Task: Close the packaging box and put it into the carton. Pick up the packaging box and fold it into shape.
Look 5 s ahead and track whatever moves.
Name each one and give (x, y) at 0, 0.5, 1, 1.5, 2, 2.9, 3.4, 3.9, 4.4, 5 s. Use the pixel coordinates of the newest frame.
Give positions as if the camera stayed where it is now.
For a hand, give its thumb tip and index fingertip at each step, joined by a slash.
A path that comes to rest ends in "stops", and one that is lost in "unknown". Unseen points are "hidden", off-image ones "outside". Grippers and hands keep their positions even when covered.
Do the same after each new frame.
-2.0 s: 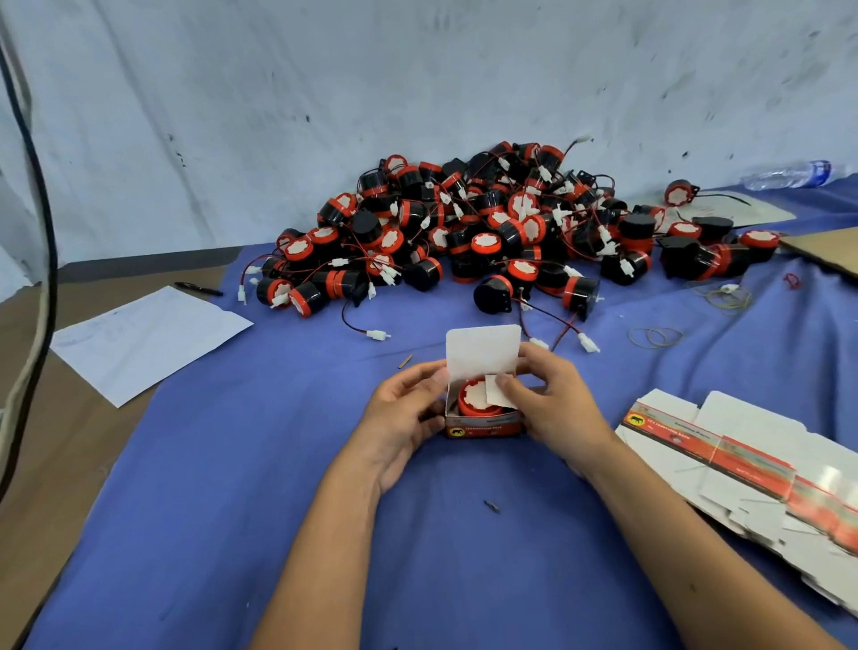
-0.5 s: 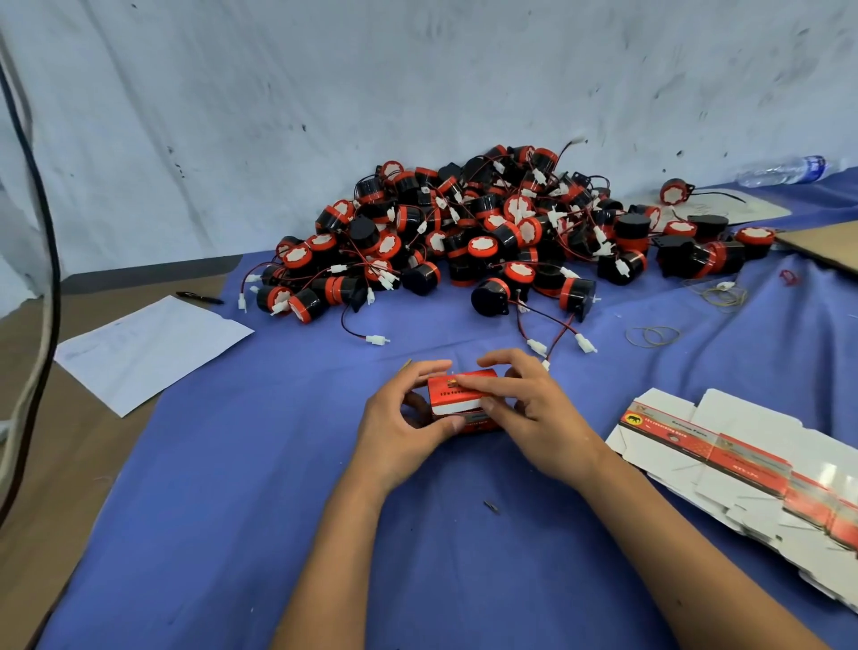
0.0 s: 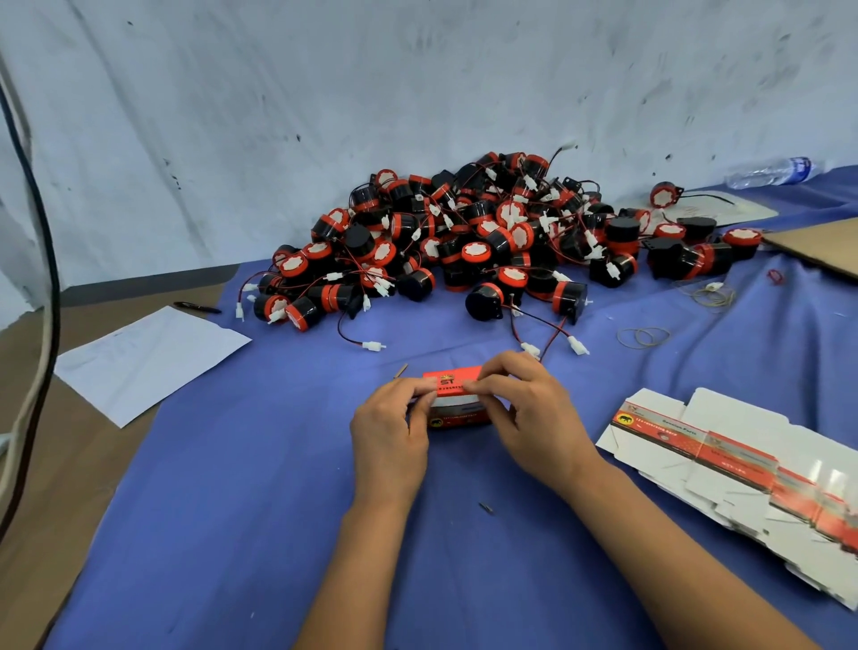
red and white packaging box: (456, 398) (455, 393) (456, 392) (448, 393) (443, 413) (453, 416) (459, 420) (480, 406) outside hidden
left hand: (428, 395)/(436, 389) (436, 394)/(441, 388) (439, 408)/(440, 393) (465, 415)/(438, 357) (420, 360)/(446, 373) (421, 365)/(450, 381) (456, 379)/(459, 393) (481, 375)/(489, 372) outside (849, 420)/outside
right hand: (484, 391)/(473, 389) (473, 397)/(483, 396) (480, 401)/(473, 394) (451, 389)/(471, 398) (442, 407)/(442, 366) (464, 384)/(451, 373) (469, 384)/(455, 375) (496, 363)/(494, 372) unknown

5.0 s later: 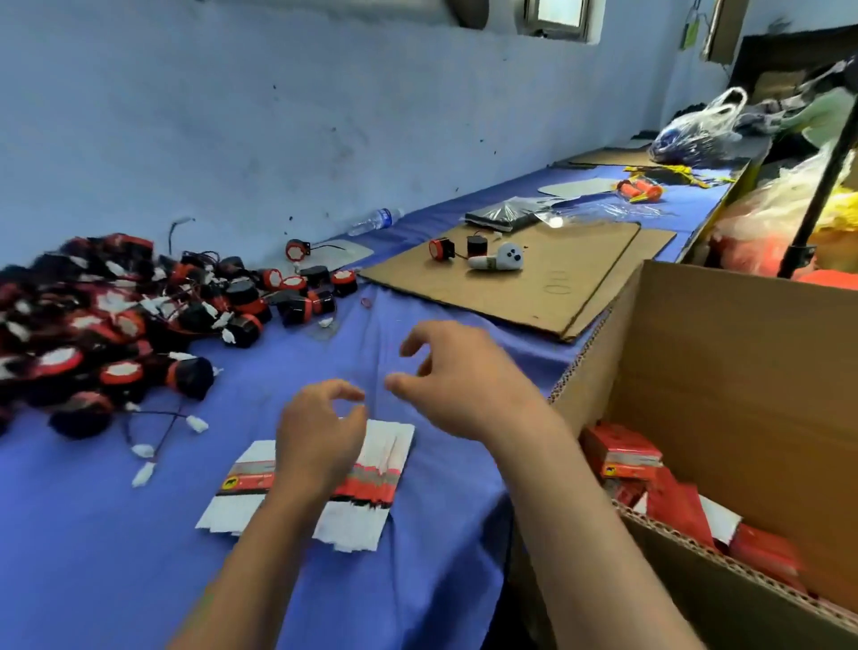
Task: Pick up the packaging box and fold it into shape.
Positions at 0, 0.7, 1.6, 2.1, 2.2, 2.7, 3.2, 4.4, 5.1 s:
red and white packaging box: (265, 480) (170, 453) outside outside outside outside outside outside outside
left hand: (356, 412)/(363, 397) (163, 425)/(166, 421) outside outside outside outside outside outside outside
right hand: (385, 378)/(405, 354) (168, 537)/(179, 393) (1, 538)/(26, 557) outside/(10, 584) outside outside outside outside outside

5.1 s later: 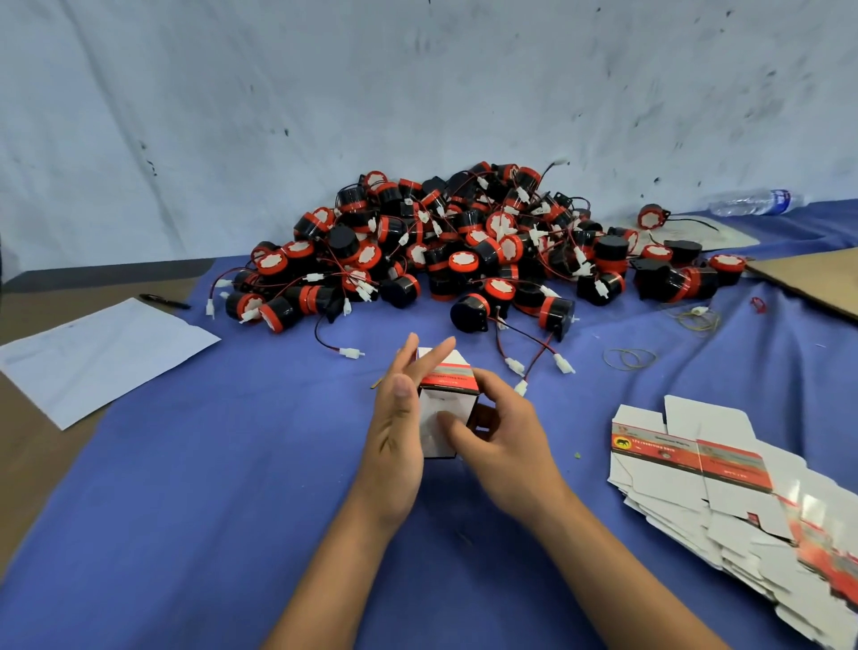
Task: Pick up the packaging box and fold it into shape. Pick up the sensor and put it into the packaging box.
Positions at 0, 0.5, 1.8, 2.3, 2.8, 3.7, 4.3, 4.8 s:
red and white packaging box: (445, 399) (429, 409) (425, 388) (427, 405) (429, 401) (443, 419) (441, 406) (436, 400)
red and black wired sensor: (556, 315) (556, 315) (489, 410) (539, 324) (445, 400) (441, 420) (447, 413) (443, 412)
left hand: (405, 370)/(453, 341) (388, 369)/(430, 338) (422, 411)/(394, 373) (430, 432)/(397, 380) (451, 440)/(426, 382) (432, 403)/(421, 388) (437, 406)/(427, 389) (446, 400)/(421, 404)
right hand: (446, 415)/(439, 377) (434, 418)/(427, 378) (468, 449)/(476, 382) (547, 302)/(502, 319) (457, 417)/(453, 377) (506, 374)/(508, 357) (471, 385)/(475, 400) (461, 409)/(462, 415)

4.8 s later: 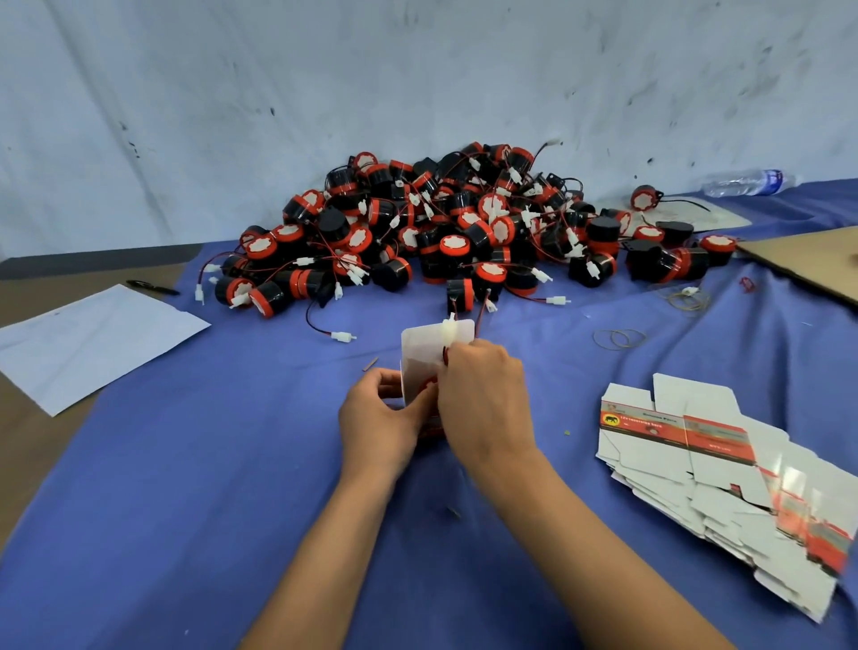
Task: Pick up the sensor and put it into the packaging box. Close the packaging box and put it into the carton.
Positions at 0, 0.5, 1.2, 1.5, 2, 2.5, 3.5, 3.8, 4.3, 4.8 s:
red and white packaging box: (428, 381) (427, 366) (431, 369) (438, 376) (446, 372) (448, 405) (433, 411) (433, 410) (429, 408) (427, 400)
red and black wired sensor: (433, 391) hidden hidden hidden hidden (449, 402) hidden hidden hidden hidden
left hand: (437, 380)/(413, 385) (422, 388)/(415, 393) (420, 397)/(424, 399) (448, 412)/(439, 386) (450, 428)/(442, 385) (419, 381)/(429, 377) (434, 421)/(427, 379) (431, 440)/(418, 367) (432, 439)/(414, 365) (416, 406)/(416, 377)
right hand: (452, 390)/(453, 395) (428, 385)/(420, 393) (432, 360)/(424, 384) (440, 379)/(414, 380) (446, 401)/(445, 433) (457, 380)/(456, 360) (432, 424)/(429, 386) (450, 375)/(432, 375) (444, 409)/(427, 390) (454, 395)/(448, 378)

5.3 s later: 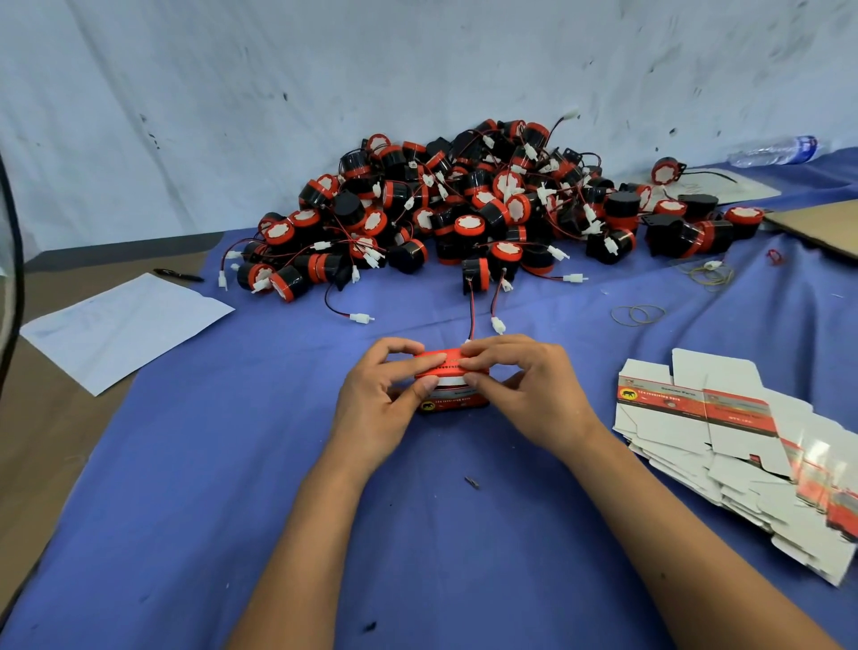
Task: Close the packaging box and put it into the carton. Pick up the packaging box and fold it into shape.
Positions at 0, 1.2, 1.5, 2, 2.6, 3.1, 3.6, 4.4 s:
red and white packaging box: (449, 379) (450, 376) (761, 277) hidden hidden hidden hidden hidden
red and white packaging box: (698, 407) (698, 407) (698, 407) (698, 407) (692, 406) (703, 376) (470, 359) (447, 345)
left hand: (433, 375)/(444, 350) (442, 391)/(443, 383) (710, 265)/(722, 259) unknown
right hand: (472, 376)/(467, 365) (478, 406)/(464, 368) (753, 318)/(754, 240) outside (669, 455)/(675, 357) (619, 388)/(663, 308) (474, 309)/(470, 309) (462, 347)/(453, 345)

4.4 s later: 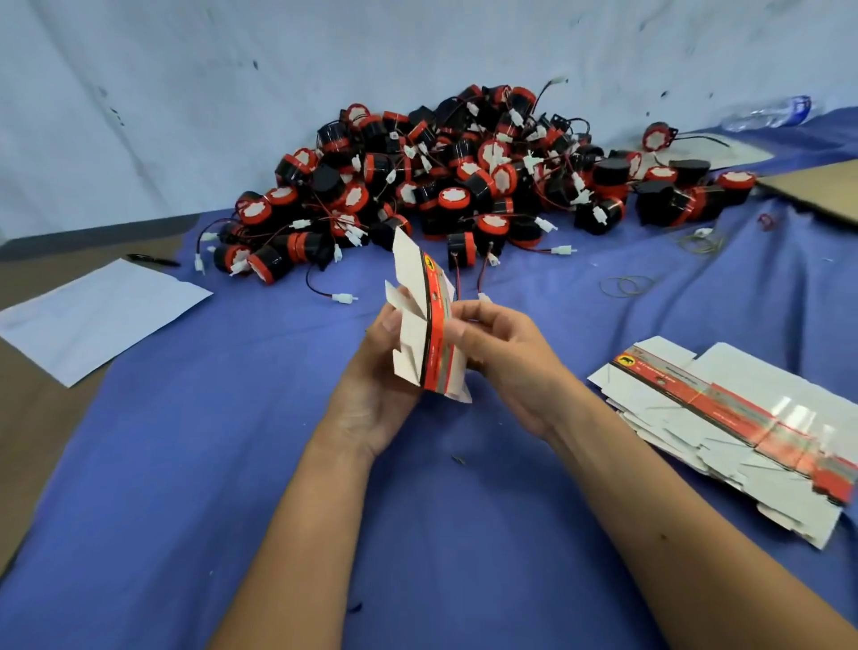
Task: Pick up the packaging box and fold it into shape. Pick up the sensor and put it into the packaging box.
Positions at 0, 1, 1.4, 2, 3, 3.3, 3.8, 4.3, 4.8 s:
red and white packaging box: (429, 322) (441, 329) (412, 325) (439, 338) (427, 322) (400, 322) (359, 321) (365, 333) (402, 375)
red and black wired sensor: (461, 249) (461, 249) (461, 249) (461, 249) (461, 249) (462, 247) (446, 308) (456, 374) (380, 309)
left hand: (419, 300)/(445, 297) (415, 315)/(429, 278) (394, 293)/(404, 299) (395, 295)/(422, 280) (404, 311)/(392, 298) (364, 321)/(361, 308) (315, 327)/(320, 327) (326, 332)/(334, 330) (375, 322)/(393, 311)
right hand: (443, 324)/(435, 322) (436, 335)/(443, 303) (405, 354)/(418, 293) (433, 320)/(431, 315) (430, 371)/(411, 352) (493, 287)/(464, 245) (454, 269)/(470, 289) (445, 417)/(436, 357) (345, 331)/(368, 292)

